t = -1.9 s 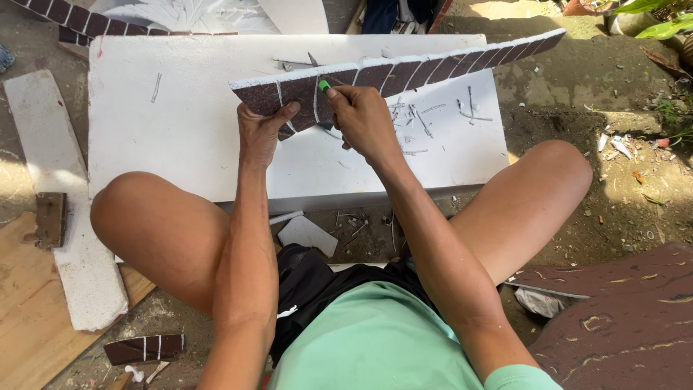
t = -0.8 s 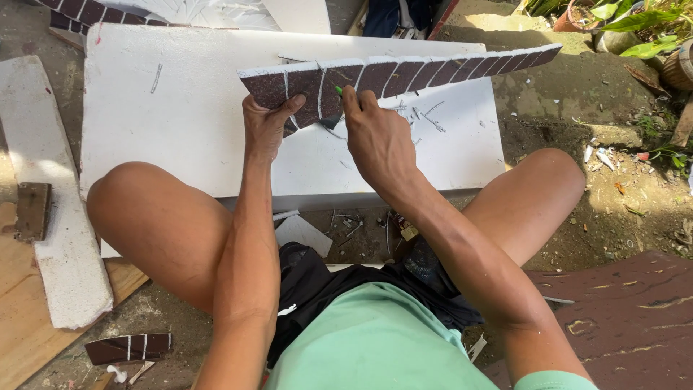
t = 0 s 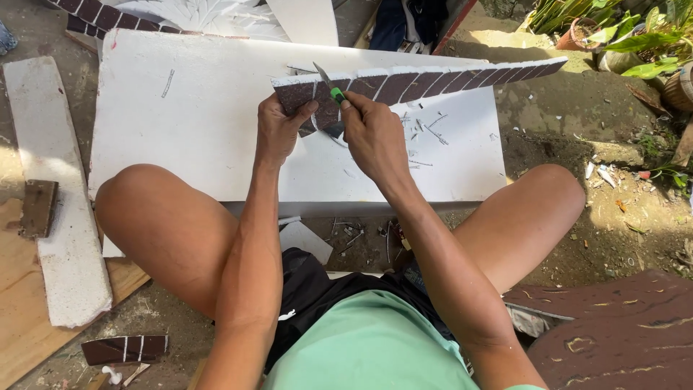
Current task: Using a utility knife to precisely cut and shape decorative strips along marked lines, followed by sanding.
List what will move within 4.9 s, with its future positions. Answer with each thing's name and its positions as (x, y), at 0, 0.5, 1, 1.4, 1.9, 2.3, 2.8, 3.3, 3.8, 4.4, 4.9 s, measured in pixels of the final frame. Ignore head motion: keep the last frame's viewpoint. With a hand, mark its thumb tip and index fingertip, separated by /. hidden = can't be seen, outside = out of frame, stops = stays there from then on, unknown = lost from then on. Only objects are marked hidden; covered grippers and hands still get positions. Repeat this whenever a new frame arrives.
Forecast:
long brown foam strip with white stripes: (412, 86) (414, 86) (422, 89) (417, 86) (416, 86) (416, 85) (417, 85) (416, 86) (384, 18) outside outside
green-handled knife: (337, 94) (336, 102) (341, 98) (335, 107) (325, 99) (326, 98) (323, 100) (338, 98) (440, 113) (433, 92) (456, 99)
left hand: (321, 102)/(309, 109) (320, 102)/(310, 106) (322, 105)/(316, 105) (319, 101)/(311, 107) (321, 98)/(310, 107) (321, 99)/(309, 107) (322, 100)/(310, 108) (320, 99)/(309, 104) (289, 117)/(285, 113) (313, 107)/(309, 102) (324, 98)/(320, 96)
right hand: (346, 105)/(339, 98) (348, 116)/(341, 106) (338, 110)/(329, 98) (344, 123)/(335, 111) (349, 130)/(334, 97) (348, 133)/(335, 97) (343, 133)/(331, 99) (354, 131)/(347, 98) (425, 107)/(421, 102) (403, 98)/(404, 78) (433, 106)/(437, 97)

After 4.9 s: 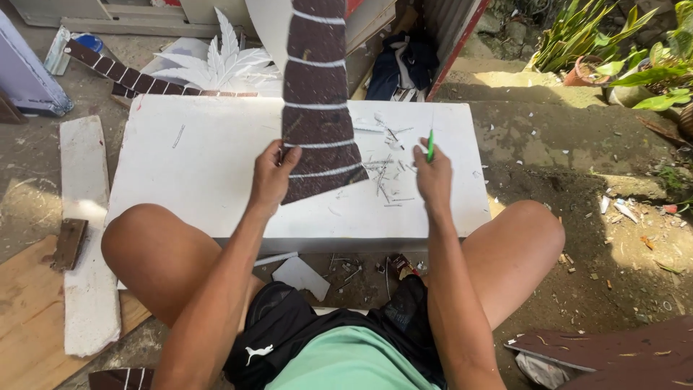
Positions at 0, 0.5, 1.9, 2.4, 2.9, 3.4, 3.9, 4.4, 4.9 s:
long brown foam strip with white stripes: (316, 49) (169, 49) (273, 238) (281, 230) (276, 210) (284, 209) (250, 173) (269, 195) (234, 152)
green-handled knife: (431, 144) (426, 164) stops
dark sandpaper piece: (306, 159) (306, 159) (388, 111) (356, 101) (323, 101) (335, 64) (269, 217) (265, 214) (261, 211)
left hand: (303, 148)/(302, 146) (292, 114)/(279, 109) (277, 210)/(274, 197) (298, 161)/(287, 144) (289, 134)/(279, 122) (287, 145)/(282, 109) (244, 85)/(239, 63) (272, 101)/(266, 63) (208, 12)/(209, 3)
right hand: (415, 150)/(421, 141) (363, 135)/(374, 126) (397, 105)/(398, 103) (355, 87)/(367, 77) (313, 110)/(335, 85) (330, 73)/(348, 53) (253, 232)/(279, 194) (325, 31)/outside (241, 229)/(274, 189)

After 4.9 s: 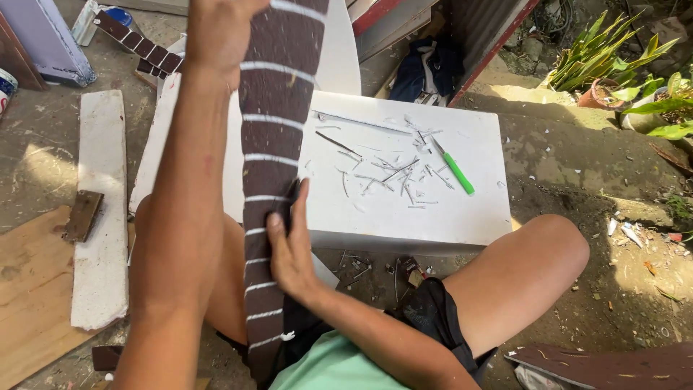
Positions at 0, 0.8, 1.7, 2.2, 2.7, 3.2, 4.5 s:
long brown foam strip with white stripes: (271, 141) (321, 60) (301, 66) (286, 51) (329, 61) (366, 97) outside
dark sandpaper piece: (292, 200) (340, 94) (354, 198) (333, 177) (351, 47) hidden (357, 176)
left hand: (263, 0)/outside (309, 61)/(287, 24) (282, 50)/(267, 22) (271, 63)/(266, 40) (329, 113)/(313, 86) (328, 165)/(323, 131) outside/(3, 144)
right hand: (273, 217)/(305, 180) (327, 129)/(350, 83) (354, 234)/(358, 188) (331, 197)/(345, 157) (348, 65)/(367, 28) outside (359, 167)/(359, 171)

